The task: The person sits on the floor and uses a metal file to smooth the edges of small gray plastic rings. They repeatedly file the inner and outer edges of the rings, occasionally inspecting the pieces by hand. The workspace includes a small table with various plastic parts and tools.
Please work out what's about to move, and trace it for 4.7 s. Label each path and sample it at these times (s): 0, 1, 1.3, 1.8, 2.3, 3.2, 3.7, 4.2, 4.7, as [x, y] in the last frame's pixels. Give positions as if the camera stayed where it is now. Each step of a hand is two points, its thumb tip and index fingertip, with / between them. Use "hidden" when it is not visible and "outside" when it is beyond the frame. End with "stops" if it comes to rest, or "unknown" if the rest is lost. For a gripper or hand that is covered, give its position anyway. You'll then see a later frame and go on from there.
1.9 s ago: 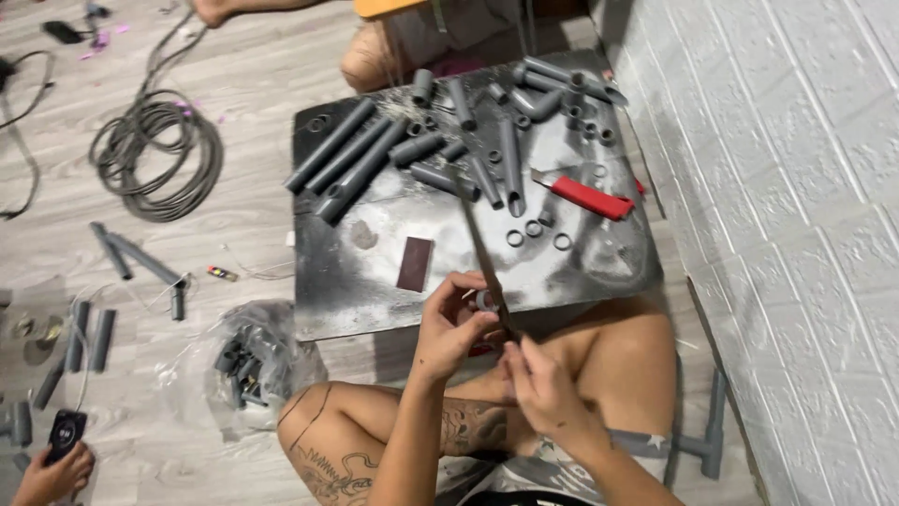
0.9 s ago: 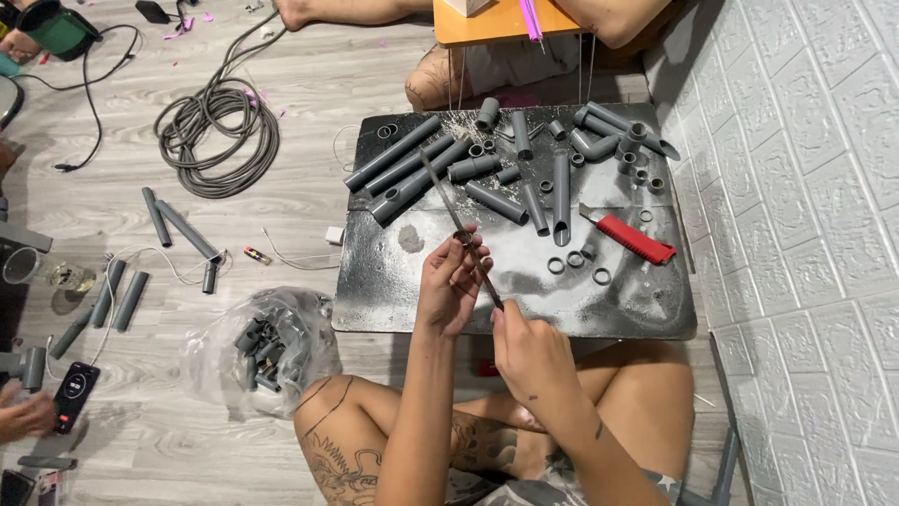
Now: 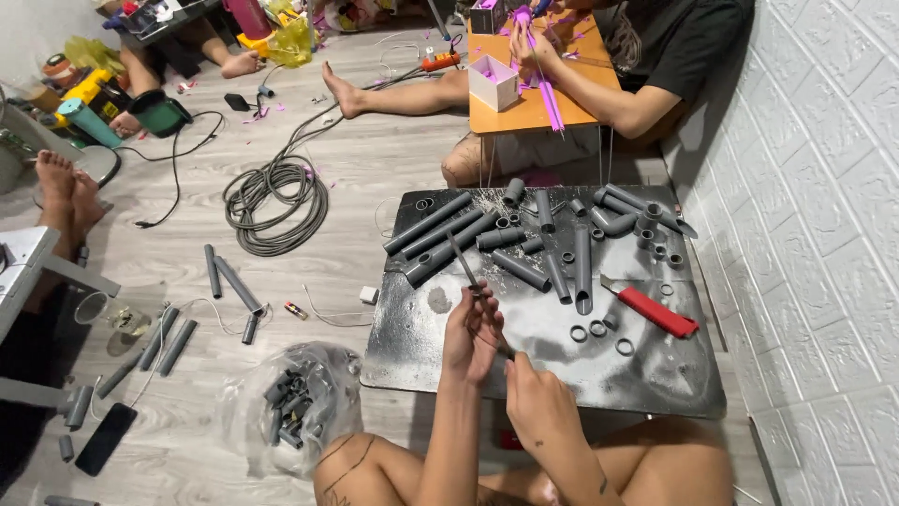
long metal file: [480, 298] [494, 291] [498, 289] [507, 287] [544, 273] [729, 327] [733, 351] [538, 392] [525, 402]
small gray plastic ring: [476, 291] [508, 329] [512, 330] [522, 334] [515, 344] [404, 388] [340, 414] [518, 416] [518, 413]
black and silver low table: [541, 295] [541, 295] [541, 295] [541, 295] [541, 295] [520, 315] [504, 338] stops
left hand: [467, 289]/[483, 282] [500, 320]/[513, 318] [501, 319]/[518, 318] [512, 324]/[526, 323] [501, 333]/[513, 329] [353, 368]/[357, 367] [348, 402]/[348, 397] [520, 427]/[521, 410] [519, 421]/[512, 413]
right hand: [509, 370]/[521, 382] [520, 368]/[526, 364] [522, 364]/[529, 369] [530, 362]/[532, 366] [546, 358]/[539, 364] [716, 397]/[707, 413] [723, 424]/[710, 440] [561, 483]/[562, 475] [547, 488]/[554, 484]

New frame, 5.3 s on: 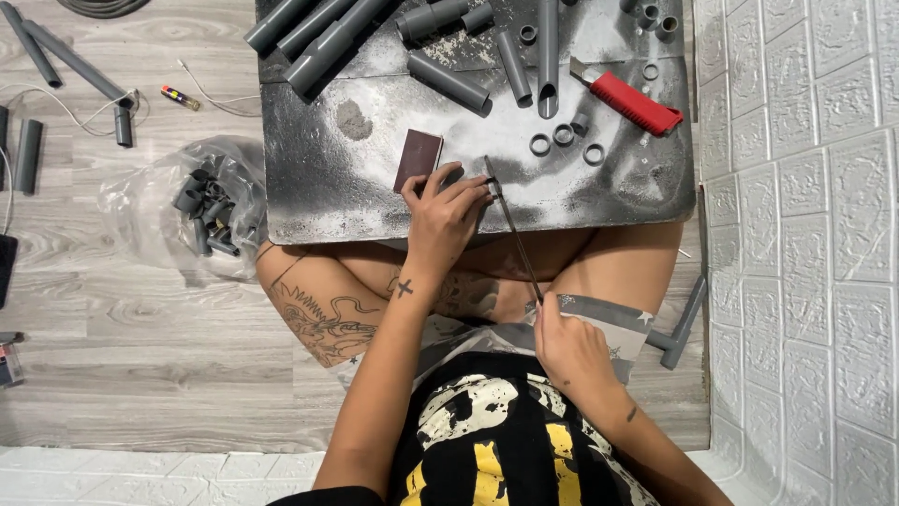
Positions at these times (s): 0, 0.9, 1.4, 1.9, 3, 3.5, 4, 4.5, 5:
long metal file: [514, 232] [523, 255] [524, 256] [525, 257] [515, 251] [513, 246] [510, 251] [520, 256] [511, 251]
right hand: [536, 315]/[544, 310] [549, 339]/[556, 344] [549, 341]/[554, 341] [548, 342]/[554, 345] [540, 344]/[544, 330] [535, 342]/[541, 335] [530, 340]/[536, 330] [532, 348]/[541, 344] [532, 341]/[538, 330]

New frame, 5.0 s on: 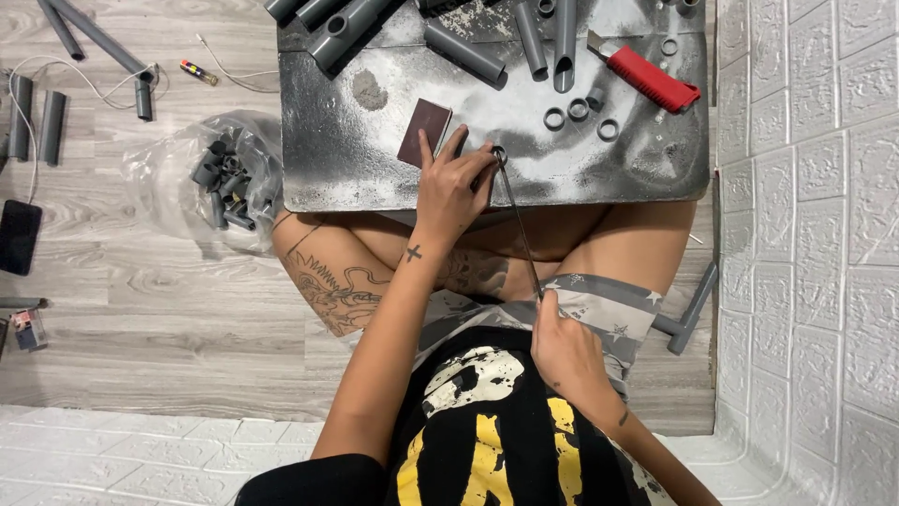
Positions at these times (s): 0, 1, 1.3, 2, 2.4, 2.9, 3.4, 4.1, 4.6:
long metal file: [521, 226] [519, 170] [517, 155] [500, 148] [493, 152] [480, 169] [467, 155] [456, 214] [479, 240]
small gray plastic ring: [499, 155] [515, 207] [519, 219] [507, 207] [494, 195] [476, 185] [466, 172] [412, 148] [364, 144]
left hand: [494, 166]/[498, 162] [523, 218]/[531, 185] [526, 225]/[538, 200] [512, 215]/[533, 183] [497, 200]/[515, 178] [475, 184]/[494, 166] [458, 169]/[477, 151] [399, 146]/[419, 136] [347, 139]/[366, 125]
right hand: [540, 314]/[545, 305] [547, 287]/[550, 291] [546, 281]/[544, 283] [536, 280]/[541, 271] [527, 283]/[533, 266] [514, 290]/[524, 268] [505, 277]/[513, 255] [502, 315]/[497, 312] [526, 327]/[507, 309]

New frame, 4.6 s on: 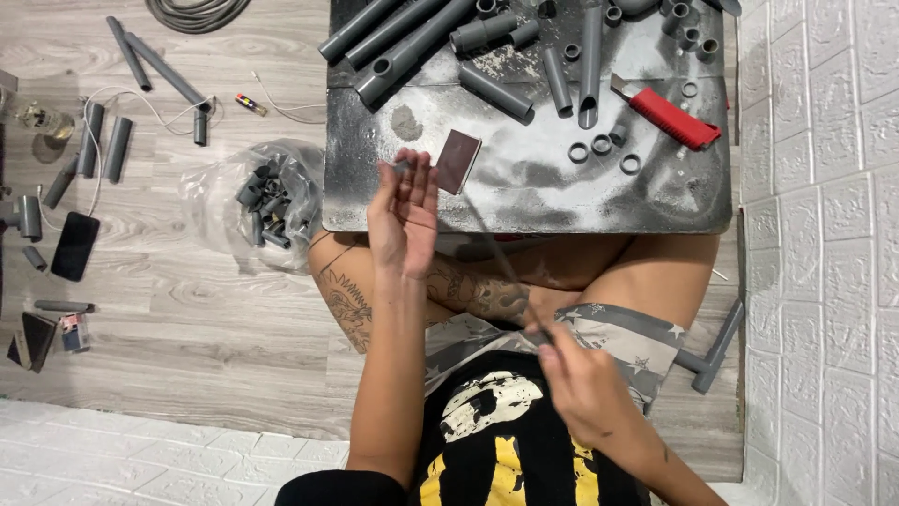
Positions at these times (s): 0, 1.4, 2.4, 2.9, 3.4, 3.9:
long metal file: [503, 263] [511, 149] [491, 168] [490, 166] [493, 166] [485, 151]
small gray plastic ring: [400, 170] [513, 205] [492, 187] [487, 188] [491, 193] [492, 201]
left hand: [386, 166]/[404, 153] [508, 204]/[520, 190] [482, 188]/[497, 176] [479, 185]/[494, 175] [479, 187]/[497, 179] [481, 194]/[498, 190]
right hand: [547, 348]/[528, 330] [528, 262]/[524, 255] [515, 275]/[510, 272] [513, 271]/[508, 270] [509, 274]/[502, 267] [504, 265]/[509, 264]

